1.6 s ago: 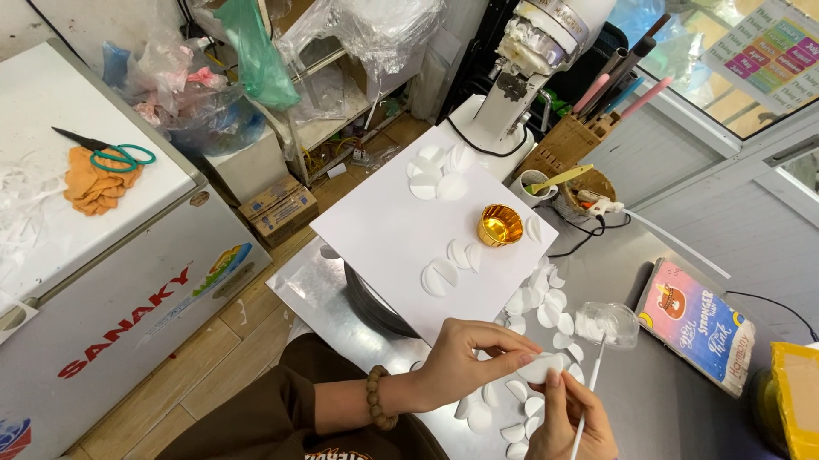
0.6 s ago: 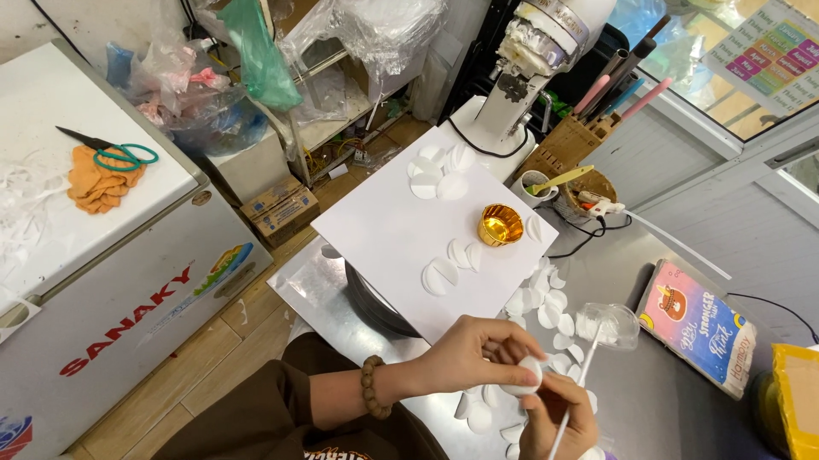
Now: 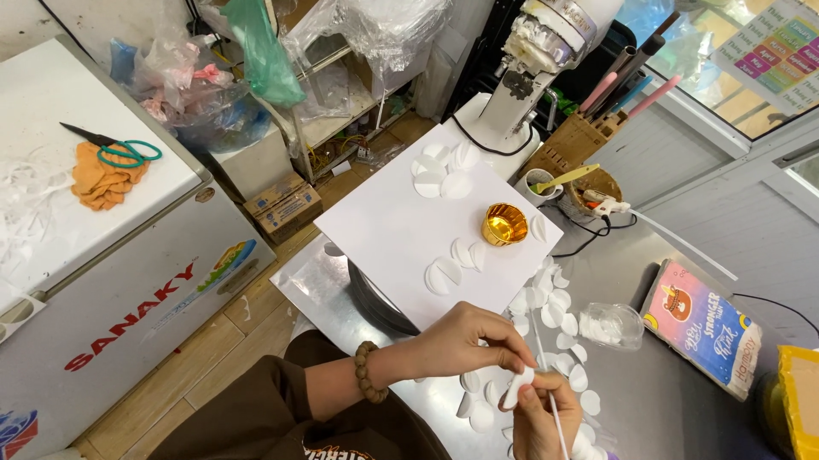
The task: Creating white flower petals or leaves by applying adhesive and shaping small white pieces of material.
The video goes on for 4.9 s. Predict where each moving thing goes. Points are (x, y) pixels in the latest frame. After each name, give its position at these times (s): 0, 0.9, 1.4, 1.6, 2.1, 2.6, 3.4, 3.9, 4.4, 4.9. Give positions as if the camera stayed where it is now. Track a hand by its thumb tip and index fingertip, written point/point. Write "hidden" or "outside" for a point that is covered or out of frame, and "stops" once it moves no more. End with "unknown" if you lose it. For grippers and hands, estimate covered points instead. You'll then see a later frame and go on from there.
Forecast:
thin white glue brush: (548, 383) (554, 386) (544, 388) (541, 385) (544, 392) (491, 414) (542, 354) (547, 361) (553, 369) (560, 380)
white layered petal: (518, 387) (523, 382) (516, 384) (513, 384) (512, 384) (420, 273) (430, 194) (417, 204) (426, 199) (429, 207)
left hand: (519, 373)/(528, 362) (504, 413)/(542, 364) (500, 415)/(534, 370) (493, 416)/(527, 369) (489, 405)/(523, 369) (435, 280)/(438, 264) (431, 190)/(421, 178) (420, 201)/(420, 196) (458, 253)/(455, 235) (425, 202)/(417, 199)
right hand: (527, 387)/(528, 382) (534, 396)/(535, 391) (525, 393)/(525, 388) (524, 395)/(523, 389) (530, 400)/(527, 389) (474, 387)/(478, 388) (536, 369)/(529, 357) (555, 364)/(544, 352) (510, 361)/(523, 362) (522, 365)/(530, 364)

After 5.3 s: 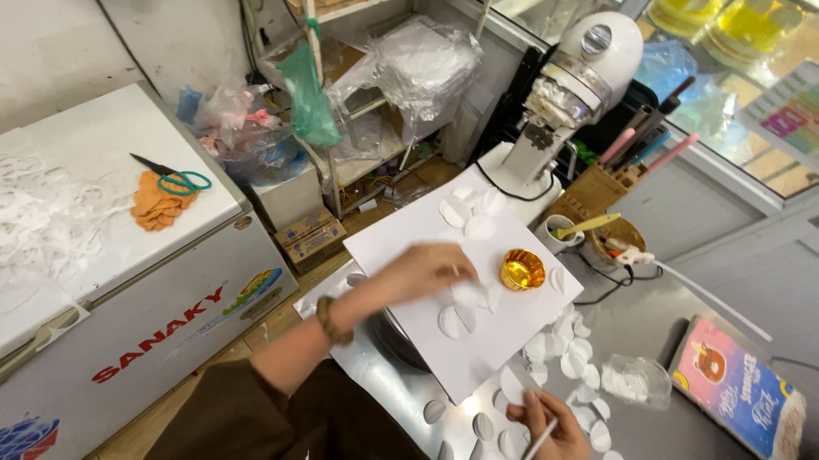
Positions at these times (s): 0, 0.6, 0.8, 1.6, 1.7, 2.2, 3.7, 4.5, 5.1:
thin white glue brush: (541, 438) (508, 452) (549, 403) (609, 424) (579, 434) (557, 419) (552, 439) (544, 441) (558, 440)
white layered petal: (514, 385) (480, 388) (474, 366) (484, 355) (498, 364) (497, 358) (517, 396) (509, 407) (512, 405)
small white petal piece: hidden hidden hidden (582, 390) (538, 410) (527, 384) hidden hidden hidden
left hand: (467, 284)/(472, 280) (482, 375)/(492, 363) (469, 355)/(474, 349) (477, 343)/(481, 339) (491, 353)/(496, 348) (491, 352)/(505, 343) (500, 406)/(517, 380) (480, 427)/(500, 395) (483, 421)/(502, 392)
right hand: (530, 400)/(536, 397) (500, 405)/(497, 396) (546, 369)/(545, 373) (577, 395)/(594, 403) (556, 407)/(573, 409) (532, 393)/(538, 389) (531, 407)/(543, 398) (491, 439)/(512, 414) (495, 427)/(525, 436)

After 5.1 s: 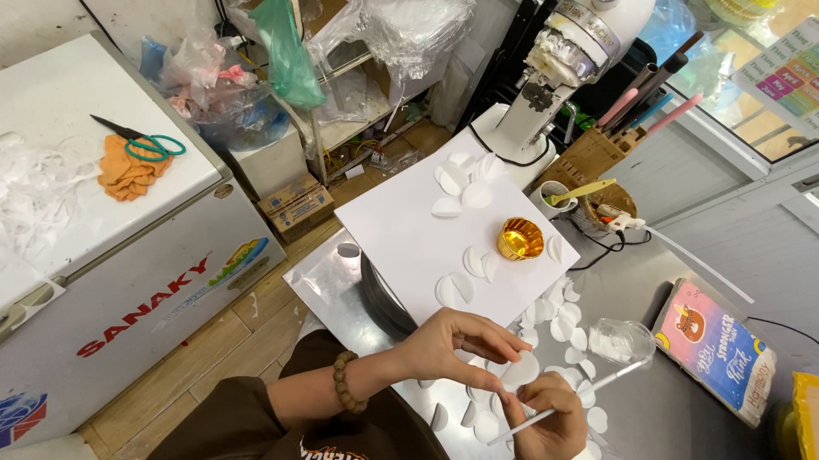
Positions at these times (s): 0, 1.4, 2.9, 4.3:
thin white glue brush: (563, 402) (549, 371) (528, 336) (534, 370)
white layered petal: (520, 372) (491, 332) (460, 300) (493, 333)
folded white petal piece: (447, 293) (447, 293) (494, 288) hidden
left hand: (493, 389)/(511, 360) (469, 319)/(490, 315) (442, 296)/(459, 284) (468, 339)/(482, 309)
right hand: (500, 392)/(530, 400) (571, 396)/(549, 360) (501, 300)/(520, 307) (494, 352)/(513, 374)

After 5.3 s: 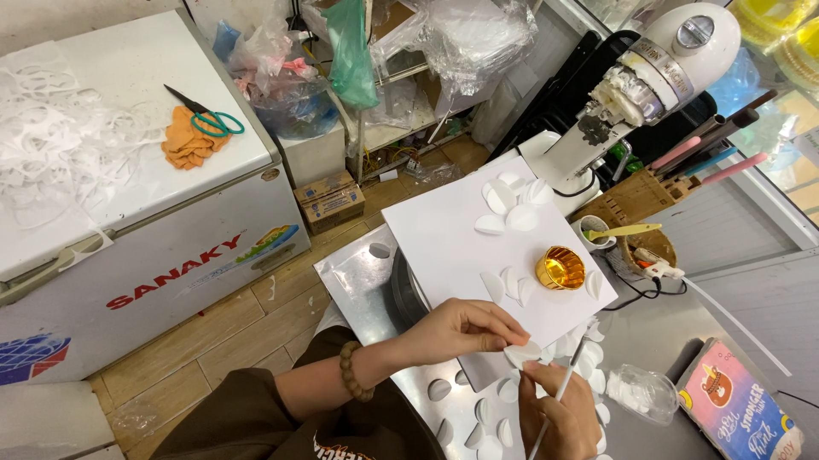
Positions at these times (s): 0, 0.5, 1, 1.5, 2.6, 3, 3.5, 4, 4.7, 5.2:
thin white glue brush: (563, 386) (561, 385) (551, 377) (592, 365) (557, 379) (530, 388) (565, 374) (626, 401) outside outside
white layered petal: (522, 353) (514, 362) (500, 345) (489, 333) (506, 330) (506, 331) (520, 386) (569, 425) outside (600, 454)
left hand: (504, 345)/(520, 342) (507, 368)/(520, 352) (504, 354)/(502, 346) (478, 331)/(484, 319) (492, 321)/(487, 322) (493, 320)/(488, 323) (510, 367)/(519, 372) (517, 319)/(515, 311) (540, 380)/(534, 346) (528, 366)/(521, 352)
right hand: (519, 368)/(545, 392) (517, 370)/(541, 395) (511, 363)/(538, 374) (570, 325)/(557, 316) (571, 394)/(561, 374) (552, 410)/(543, 398) (533, 388)/(539, 372) (588, 429)/(595, 431) outside outside

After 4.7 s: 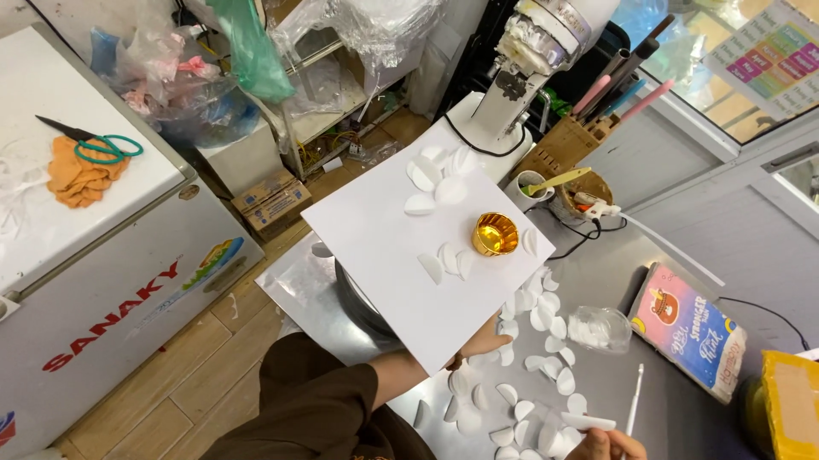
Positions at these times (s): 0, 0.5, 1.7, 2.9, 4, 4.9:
thin white glue brush: (633, 406) (614, 395) (586, 380) (533, 358) (524, 367) (554, 369)
white layered petal: (587, 422) (573, 398) (552, 419) (472, 363) (472, 348) (469, 376)
left hand: (509, 340)/(498, 308) (494, 330)/(486, 317) (466, 382)/(470, 387) (456, 351)/(443, 351) (459, 362)/(446, 362) (460, 376)/(460, 354)
right hand: (599, 425)/(604, 431) (588, 404)/(589, 406) (564, 416)/(566, 413) (491, 368)/(500, 359) (480, 361)/(488, 353) (480, 389)/(495, 378)

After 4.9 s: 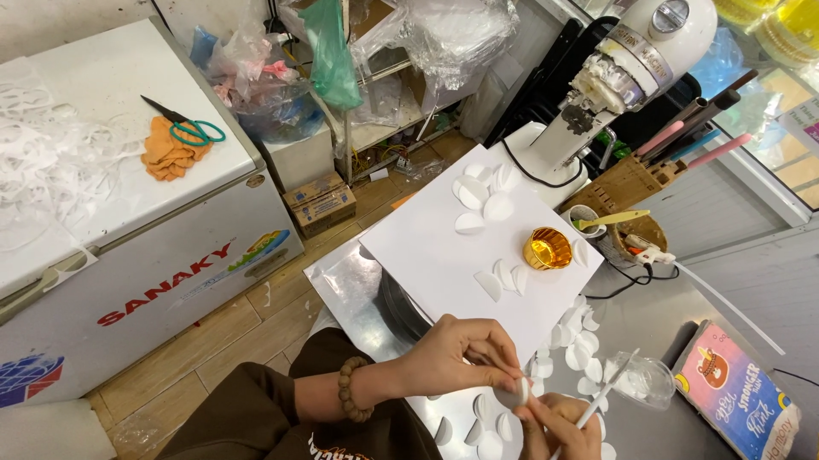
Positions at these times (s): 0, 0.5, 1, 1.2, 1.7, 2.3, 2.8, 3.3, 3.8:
thin white glue brush: (596, 401) (564, 401) (546, 386) (542, 384) (555, 384) (560, 384) (546, 384) stops
left hand: (511, 386)/(511, 365) (517, 376)/(513, 367) (510, 383)/(523, 370) (513, 375)/(524, 372) (515, 402)/(533, 368) (509, 383)/(519, 366) (511, 417)/(503, 384) (503, 411)/(520, 373) (508, 405)/(528, 375)
right hand: (515, 409)/(532, 400) (511, 392)/(525, 389) (525, 388)/(531, 384) (523, 390)/(530, 385) (530, 388)/(536, 383) (526, 394)/(531, 390) (521, 390)/(534, 351) (524, 401)/(538, 360) (532, 393)/(540, 357)

